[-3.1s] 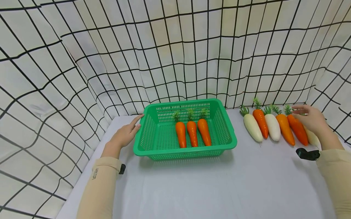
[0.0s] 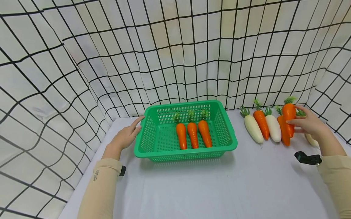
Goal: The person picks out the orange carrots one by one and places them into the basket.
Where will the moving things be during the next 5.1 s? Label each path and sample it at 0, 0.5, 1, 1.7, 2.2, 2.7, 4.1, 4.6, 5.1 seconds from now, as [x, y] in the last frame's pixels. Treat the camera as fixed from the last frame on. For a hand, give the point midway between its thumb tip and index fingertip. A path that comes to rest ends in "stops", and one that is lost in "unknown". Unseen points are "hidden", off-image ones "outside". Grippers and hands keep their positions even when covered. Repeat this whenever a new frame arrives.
orange carrot: [290, 118] [272, 114] [259, 108] [235, 102] [219, 100] [205, 99] [187, 121] [186, 130] [186, 135]
right hand: [283, 112] [268, 107] [253, 100] [229, 94] [212, 91] [198, 92] [178, 115] [178, 120] [178, 127]

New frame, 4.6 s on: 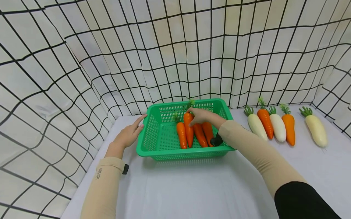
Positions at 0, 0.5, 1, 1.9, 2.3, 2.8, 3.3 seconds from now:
right hand: [181, 119] [180, 126] [180, 124] [202, 109] [224, 103] [254, 100] [278, 106]

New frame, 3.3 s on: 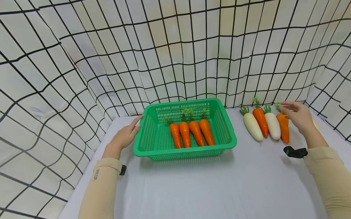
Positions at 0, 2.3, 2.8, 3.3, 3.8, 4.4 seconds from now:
light orange carrot: [284, 127] hidden hidden [275, 110] [251, 103] [220, 99]

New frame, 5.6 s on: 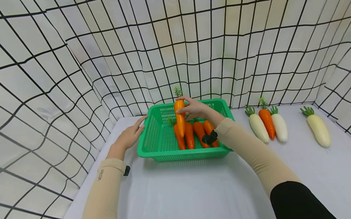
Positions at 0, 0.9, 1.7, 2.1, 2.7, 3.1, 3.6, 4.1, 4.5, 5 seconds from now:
light orange carrot: [180, 117] [171, 131] [167, 138] stops
right hand: [170, 106] [161, 122] [166, 128] [166, 126] [176, 116] [202, 106] [234, 100] [252, 106] [257, 112] [256, 115]

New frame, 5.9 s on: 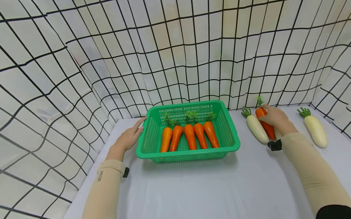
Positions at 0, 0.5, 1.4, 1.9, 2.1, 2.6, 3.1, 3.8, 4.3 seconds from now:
orange carrot: [265, 122] [269, 118] [254, 108] [229, 110] [222, 112] [209, 114] [206, 119] [204, 127] [204, 130]
right hand: [253, 113] [258, 107] [241, 96] [218, 96] [212, 98] [199, 101] [195, 107] [194, 116] [195, 120]

